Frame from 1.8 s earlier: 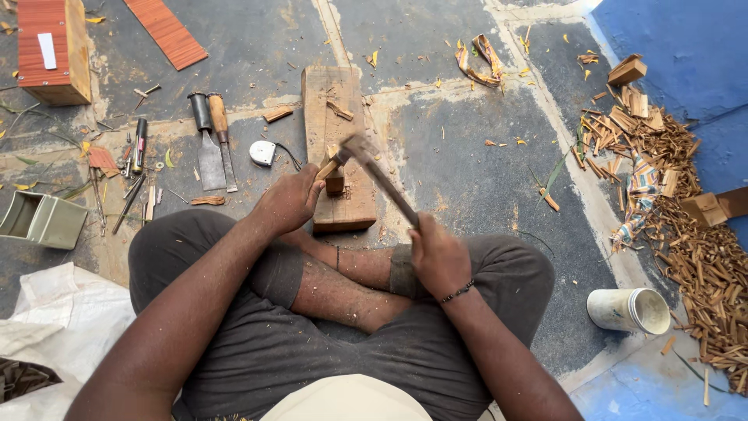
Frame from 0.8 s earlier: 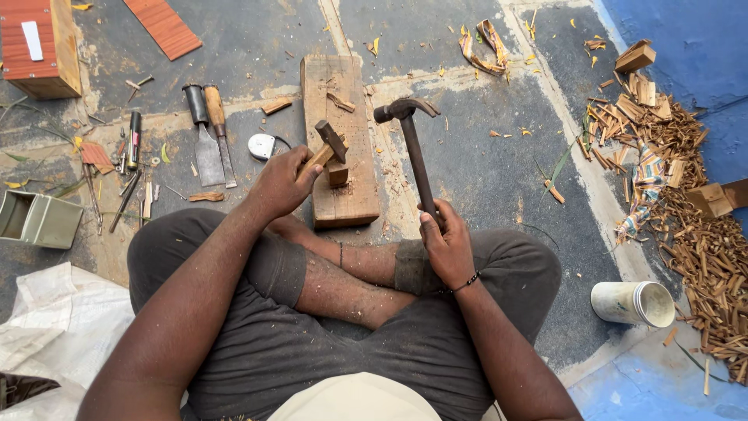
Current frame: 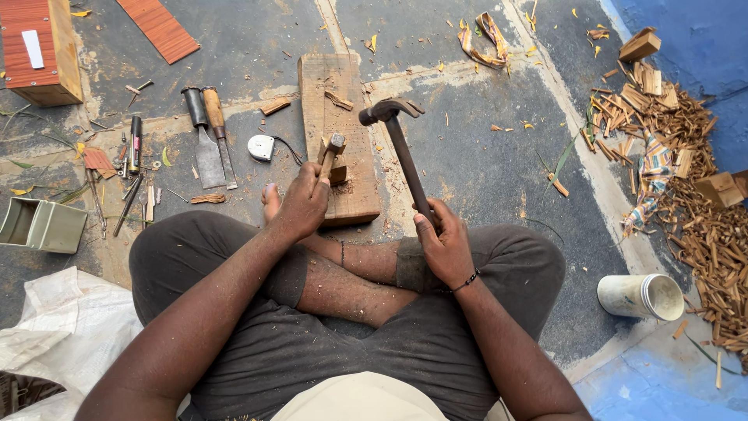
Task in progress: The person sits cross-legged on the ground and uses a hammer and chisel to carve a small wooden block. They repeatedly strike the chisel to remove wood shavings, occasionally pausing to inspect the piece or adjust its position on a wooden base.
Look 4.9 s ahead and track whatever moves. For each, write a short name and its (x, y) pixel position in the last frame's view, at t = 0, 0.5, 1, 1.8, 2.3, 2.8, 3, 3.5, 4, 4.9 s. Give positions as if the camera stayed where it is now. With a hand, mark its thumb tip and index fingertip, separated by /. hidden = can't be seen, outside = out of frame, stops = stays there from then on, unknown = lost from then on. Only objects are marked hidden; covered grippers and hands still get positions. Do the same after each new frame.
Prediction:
claw hammer with dark metal handle: (403, 152) (393, 157) (408, 160) (407, 180) (411, 205) (393, 199) (388, 205) (384, 229) stops
small hammer with wooden handle: (328, 159) (330, 165) (329, 168) (299, 142) (287, 143) (301, 144) (306, 146) (313, 147) stops
pale wooden block: (326, 151) (326, 151) (326, 151) (326, 151) (326, 151) (326, 151) (326, 151) (326, 151) (334, 168) (334, 167)
darker brown wooden block: (338, 173) (338, 173) (338, 173) (338, 173) (338, 173) (338, 173) (338, 173) (338, 173) (354, 177) (357, 177)
left hand: (324, 181)/(323, 177) (326, 185)/(322, 175) (324, 181)/(321, 172) (301, 164)/(298, 159) (297, 157)/(298, 162) (310, 155)/(312, 159) (312, 157)/(316, 165) (318, 162)/(315, 170) (308, 160)/(300, 151) (336, 191)/(330, 167)
right hand: (416, 215)/(414, 207) (412, 217)/(415, 205) (420, 221)/(427, 202) (419, 224)/(407, 214) (414, 236)/(406, 224) (397, 242)/(400, 214) (387, 247)/(397, 219) (344, 191)/(353, 149) (353, 195)/(352, 162) (356, 194)/(361, 158)

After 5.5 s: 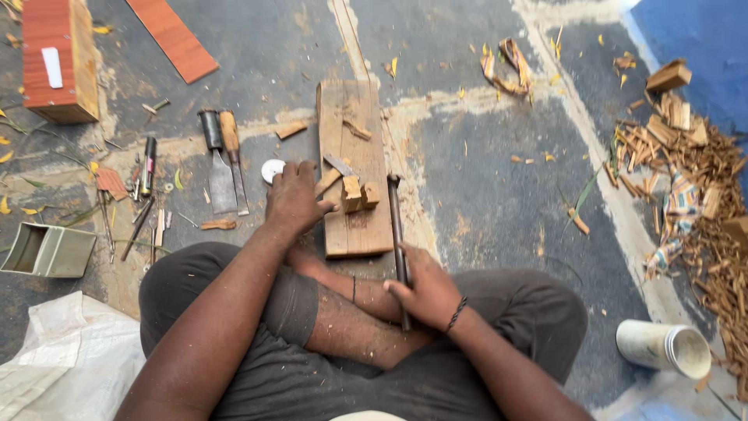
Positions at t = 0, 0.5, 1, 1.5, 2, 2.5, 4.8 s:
claw hammer with dark metal handle: (397, 237) (412, 215) (481, 172) (468, 179) (434, 175) (547, 169) (468, 254)
small hammer with wooden handle: (328, 178) (335, 156) (358, 178) (357, 180) (358, 178) (362, 178) (429, 191)
left hand: (333, 208)/(310, 167) (338, 178)/(323, 175) (347, 193)/(339, 195) (347, 196)/(335, 192) (349, 195)/(339, 186) (351, 194)/(339, 186) (398, 215)/(384, 224)
right hand: (387, 281)/(402, 236) (405, 237)/(406, 227) (441, 218)/(438, 214) (454, 229)/(457, 219) (442, 226)/(453, 220) (484, 218)/(496, 207) (450, 259)/(440, 267)

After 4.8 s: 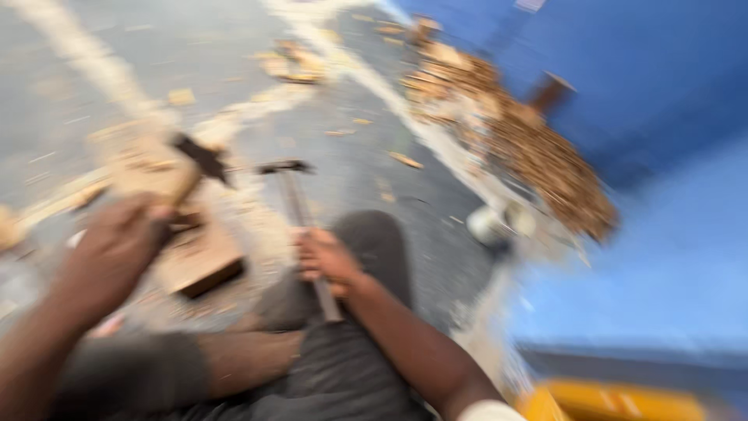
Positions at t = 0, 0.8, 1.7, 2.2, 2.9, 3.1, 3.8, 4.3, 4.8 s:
claw hammer with dark metal handle: (300, 219) (287, 245) (246, 213) (335, 171) (289, 175) (278, 191) (294, 229) (304, 239) (232, 228)
small hammer with wooden handle: (187, 178) (174, 235) (176, 240) (178, 238) (127, 223) (159, 234) (143, 293) stops
pale wooden block: (62, 229) (62, 229) (62, 229) (62, 229) (62, 229) (62, 229) (62, 229) (101, 222) (89, 239)
darker brown wooden block: (42, 229) (42, 229) (42, 229) (42, 229) (42, 229) (42, 229) (42, 229) (110, 221) (87, 241)
left hand: (168, 214)/(176, 232) (166, 251)/(162, 256) (172, 255)/(162, 247) (172, 257)/(161, 246) (134, 241)/(128, 244) (157, 254)/(146, 254) (176, 242)/(146, 215) (195, 223)/(179, 198) (226, 245)/(208, 216)
right hand: (306, 234)/(301, 245) (307, 266)/(308, 269) (274, 224)/(293, 215) (305, 208)/(311, 201) (309, 198)/(328, 194) (301, 208)/(319, 202) (314, 233)/(320, 218) (336, 235)/(333, 231) (278, 225)/(275, 201)

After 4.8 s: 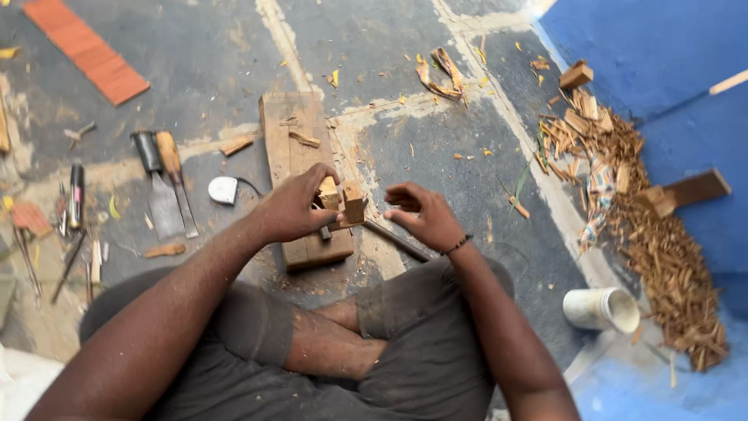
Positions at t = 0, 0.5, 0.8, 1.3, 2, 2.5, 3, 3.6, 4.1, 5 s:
pale wooden block: (328, 194) (324, 214) (326, 206) (331, 215) (333, 218) (333, 216) (349, 202) (339, 204) (332, 199) (343, 208)
darker brown wooden block: (353, 202) (345, 212) (349, 207) (354, 219) (360, 227) (364, 221) (380, 197) (375, 195) (368, 197) (370, 206)
left hand: (341, 220)/(335, 187) (344, 259)/(330, 216) (338, 261)/(335, 217) (334, 268)/(341, 219) (327, 268)/(341, 227) (333, 258)/(338, 221) (355, 243)/(338, 205) (348, 238)/(334, 204) (335, 223)/(333, 196) (345, 223)/(338, 175)
right hand: (384, 219)/(388, 196) (346, 246)/(349, 226) (347, 254)/(347, 228) (354, 269)/(345, 238) (359, 267)/(339, 239) (356, 255)/(347, 224) (354, 222)/(368, 208) (361, 215)/(367, 205) (354, 229)/(353, 209) (362, 215)/(351, 219)

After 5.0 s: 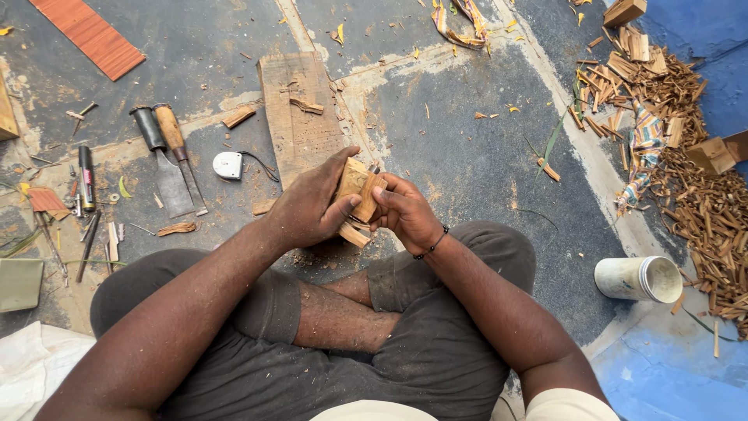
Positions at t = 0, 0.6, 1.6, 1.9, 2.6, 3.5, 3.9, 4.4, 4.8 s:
pale wooden block: (352, 185) (373, 223) (308, 145) (296, 139) stops
darker brown wooden block: (370, 196) (394, 174) (380, 172) (380, 173) (368, 201) (371, 201) (386, 201) (382, 197) (376, 191)
thin wood strip: hidden hidden (369, 183) (371, 178) (367, 182) (368, 187) (368, 202) (369, 205) (366, 197)
left hand: (359, 199)/(350, 144) (372, 233)/(370, 186) (302, 165)/(285, 128) (351, 197)/(354, 151) (353, 185)/(345, 181) (356, 189)/(340, 194) (366, 213)/(351, 213) (367, 204)/(349, 229) (362, 198)/(334, 218)
right hand: (378, 187)/(367, 191) (407, 165)/(389, 173) (392, 166)/(378, 154) (397, 165)/(381, 160) (362, 211)/(353, 190) (356, 218)/(367, 188) (367, 209)/(377, 189) (378, 205)/(381, 184) (379, 198)/(383, 181)

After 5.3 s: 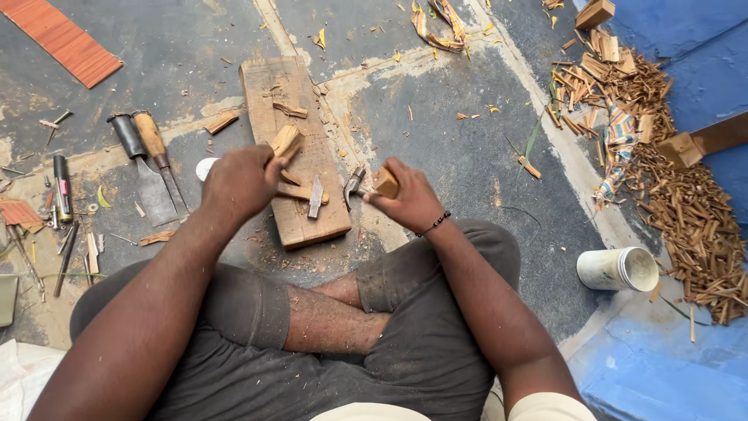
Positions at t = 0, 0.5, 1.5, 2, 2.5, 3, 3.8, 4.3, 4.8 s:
small hammer with wooden handle: (298, 193) (298, 193) (298, 193) (310, 210) (322, 207) (356, 180) (350, 184) (349, 171) (340, 178)
darker brown wooden block: (386, 182) (364, 196) (266, 132) (293, 178) (315, 169) (317, 172) (318, 185) stops
thin wood strip: (319, 158) (288, 122) (276, 112) stops
left hand: (284, 160)/(270, 170) (274, 136)/(263, 124) (276, 149)/(256, 136) (294, 198)/(294, 196) (318, 186)/(316, 161) (317, 190)/(311, 172) (319, 198)/(305, 181) (320, 194)/(309, 178) (319, 195)/(314, 173)
right hand: (366, 198)/(383, 180) (351, 217)/(356, 182) (330, 220)/(333, 180) (325, 232)/(321, 190) (321, 240)/(318, 205) (361, 205)/(358, 177) (363, 189)/(364, 176) (357, 185)/(366, 178) (359, 189)/(362, 182)

